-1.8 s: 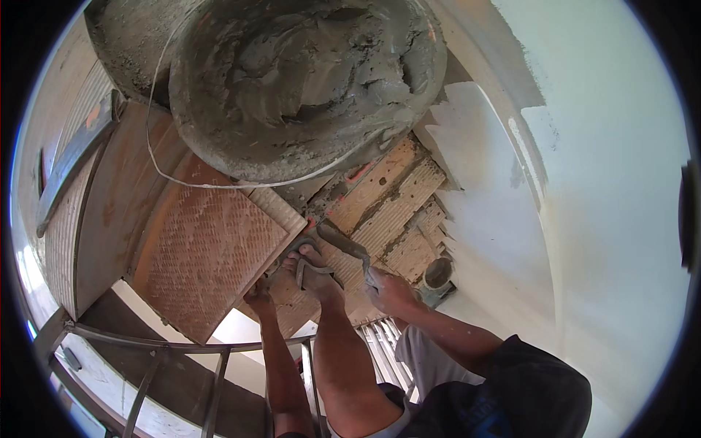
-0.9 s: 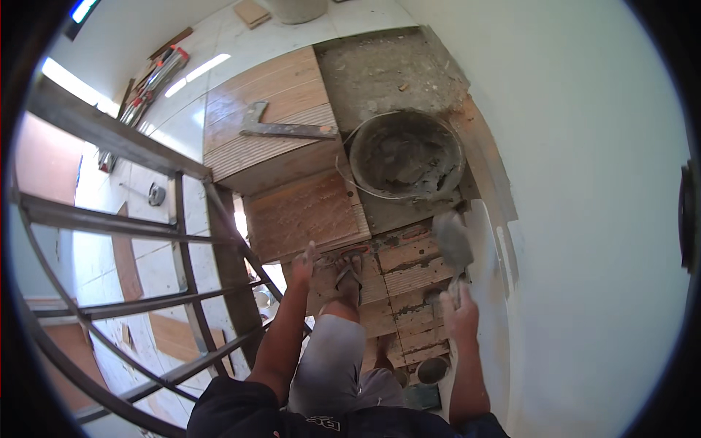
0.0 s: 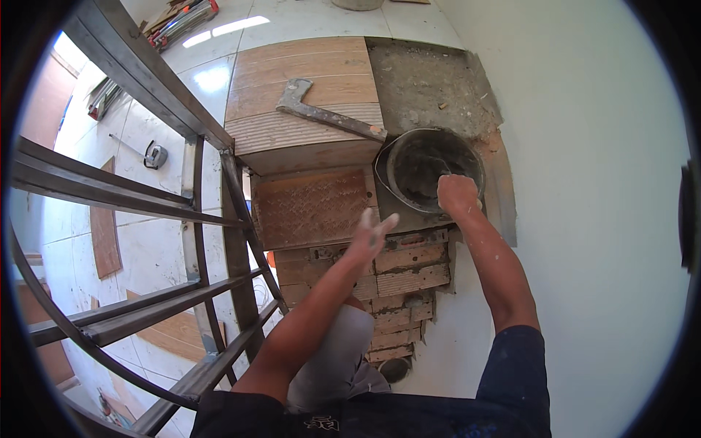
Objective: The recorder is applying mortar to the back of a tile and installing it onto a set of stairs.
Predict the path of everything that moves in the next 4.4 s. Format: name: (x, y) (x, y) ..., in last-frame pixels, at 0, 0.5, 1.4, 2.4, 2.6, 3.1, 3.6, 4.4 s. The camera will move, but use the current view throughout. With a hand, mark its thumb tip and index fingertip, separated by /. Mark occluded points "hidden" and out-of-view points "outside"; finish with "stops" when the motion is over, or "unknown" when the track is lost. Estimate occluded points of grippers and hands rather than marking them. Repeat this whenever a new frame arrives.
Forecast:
steel mortar trowel: (440, 170) (427, 163) (426, 184) (334, 209) (347, 199) (297, 218) (281, 210) (301, 221)
left hand: (390, 215)/(375, 212) (413, 189)/(400, 196) (426, 194)/(410, 203) (518, 287)/(507, 275) (518, 289)/(507, 277) (516, 287)/(504, 275) (514, 267)/(501, 258) (277, 258)/(285, 263)
right hand: (447, 191)/(448, 191) (433, 186)/(435, 181) (449, 209)/(453, 210) (356, 243)/(359, 228) (354, 238)/(361, 229) (312, 227)/(316, 242) (297, 215)/(305, 230) (325, 231)/(336, 232)

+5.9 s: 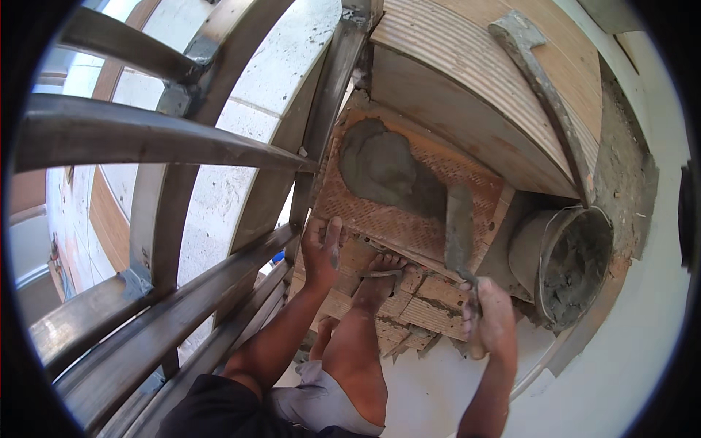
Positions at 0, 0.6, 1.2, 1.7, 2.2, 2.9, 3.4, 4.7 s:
steel mortar trowel: (459, 232) (385, 179) (387, 213) (386, 163) (369, 209) (381, 210) (424, 218) (577, 252)
left hand: (336, 218)/(336, 227) (332, 220)/(331, 231) (313, 217)/(328, 225) (314, 217)/(328, 227) (304, 215)/(326, 225) (302, 217)/(321, 225) (300, 216)/(315, 223) (544, 291)/(536, 257)
right hand: (486, 277)/(465, 292) (421, 208)/(415, 233) (425, 235)/(441, 240) (428, 175)/(435, 205) (406, 235)/(424, 239) (419, 251)/(429, 246) (457, 253)/(460, 255) (576, 296)/(579, 292)

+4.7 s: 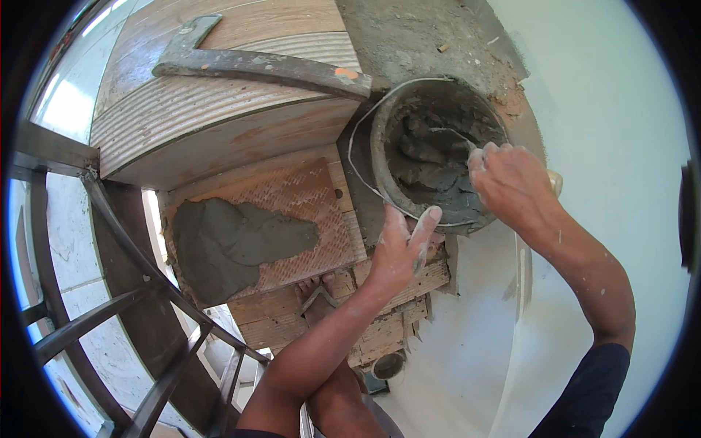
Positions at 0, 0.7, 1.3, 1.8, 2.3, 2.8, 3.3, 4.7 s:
steel mortar trowel: (449, 136) (471, 164) (321, 213) (295, 226) (258, 230) (296, 234) (273, 223) (306, 244)
left hand: (436, 206)/(409, 179) (417, 246)/(374, 209) (302, 286)/(308, 282) (289, 279)/(308, 279) stops
right hand: (488, 175)/(488, 168) (518, 223)/(519, 208) (368, 258)/(368, 244) (333, 263)/(342, 250) (297, 263)/(312, 250) (335, 271)/(345, 260) (304, 260)/(309, 251) (348, 283)/(351, 262)

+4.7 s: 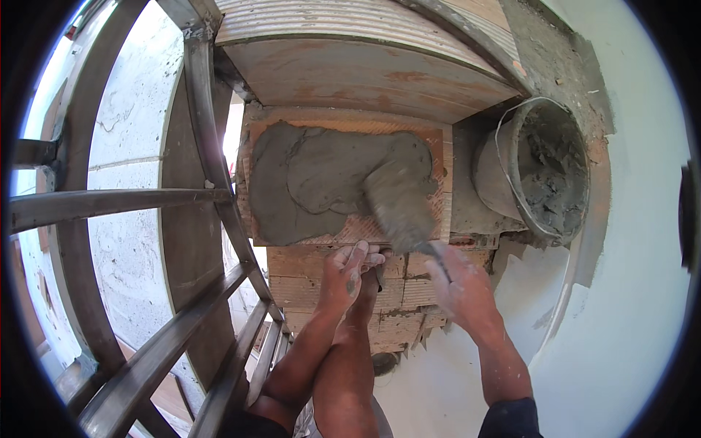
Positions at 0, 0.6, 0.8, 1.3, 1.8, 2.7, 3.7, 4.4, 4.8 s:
steel mortar trowel: (401, 210) (357, 177) (375, 164) (401, 191) (409, 167) (314, 186) (400, 182) (455, 215) (466, 190)
rectangular tile with textured terracotta back: (345, 182) (345, 180) (344, 183) (347, 182) (348, 182) (343, 179) (346, 182) (348, 187) (359, 181)
left hand: (362, 245)/(374, 251) (368, 243)/(379, 252) (366, 243)/(377, 251) (364, 243)/(376, 250) (362, 244)/(373, 248) (369, 262)/(370, 252) (367, 244)/(377, 250) (347, 247)/(349, 251) (362, 222)/(367, 220)
right hand: (433, 262)/(439, 242) (395, 222)/(402, 207) (411, 212)/(421, 199) (427, 245)/(434, 224) (444, 215)/(449, 196) (354, 228)/(362, 213) (432, 233)/(439, 215) (445, 293)/(462, 272) (465, 245)/(482, 231)

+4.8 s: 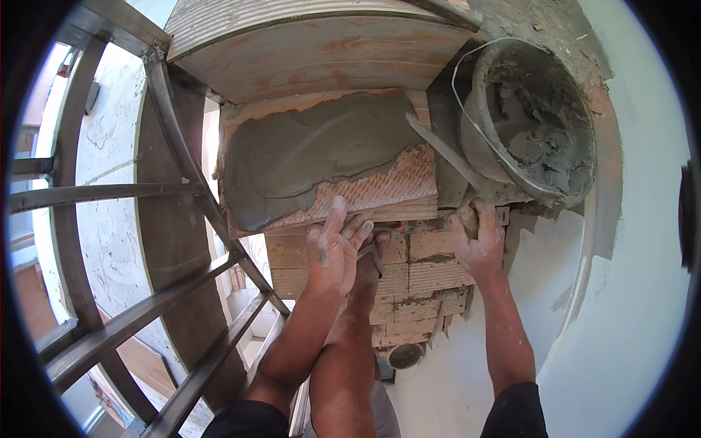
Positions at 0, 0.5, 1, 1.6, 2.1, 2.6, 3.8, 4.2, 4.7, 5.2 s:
steel mortar trowel: (449, 159) (447, 146) (453, 242) (508, 226) (470, 217) (474, 225) (418, 258) (561, 239) (550, 100) (523, 136)
rectangular tile with textured terracotta back: (326, 161) (326, 170) (376, 214) (371, 223) (350, 231) (326, 229) (324, 210) (313, 217) (341, 207) (359, 195)
left hand: (332, 201)/(345, 201) (328, 215)/(347, 206) (347, 276)/(369, 256) (349, 292)/(354, 255) (332, 300)/(335, 260) (320, 305)/(311, 276) (333, 275)/(327, 253) (309, 279)/(307, 294) (356, 278)/(348, 261) (373, 266)/(357, 290)
right hand: (457, 219)/(473, 201) (452, 209)/(464, 194) (482, 272)/(486, 253) (508, 282)/(521, 266) (518, 265)/(505, 259) (514, 276)/(499, 278) (455, 318)/(455, 305) (559, 317)/(570, 300) (571, 134)/(574, 138) (569, 181)/(577, 178)

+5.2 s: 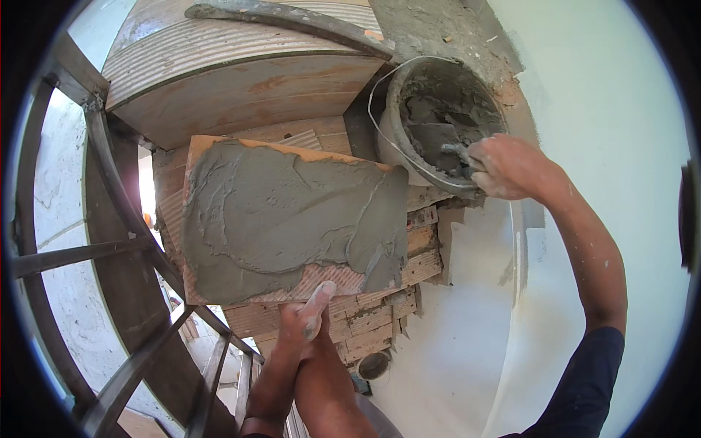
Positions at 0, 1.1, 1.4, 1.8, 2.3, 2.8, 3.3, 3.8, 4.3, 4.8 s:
steel mortar trowel: (438, 140) (402, 265) (440, 245) (440, 267) (314, 223) (283, 180) (336, 162) (354, 219) (398, 260) (369, 251)
rectangular tile with textured terracotta back: (296, 222) (292, 245) (291, 242) (296, 248) (310, 251) (307, 252) (311, 253) (303, 249) (294, 249) (298, 251)
left hand: (323, 285)/(314, 311) (289, 316)/(288, 292) (279, 316)/(272, 283) (280, 310)/(274, 282) (324, 329)/(312, 292) (337, 341)/(327, 307) (343, 336)/(331, 302) (343, 328)/(327, 297) (317, 325)/(296, 295) (309, 338)/(289, 298)
right hand: (487, 170)/(493, 166) (407, 272)/(417, 253) (435, 267)/(443, 252) (482, 273)/(484, 263) (393, 215)/(419, 207) (370, 159)/(409, 163) (424, 161)/(450, 177) (420, 238)/(442, 241) (448, 281)/(462, 284) (434, 250)/(452, 248)

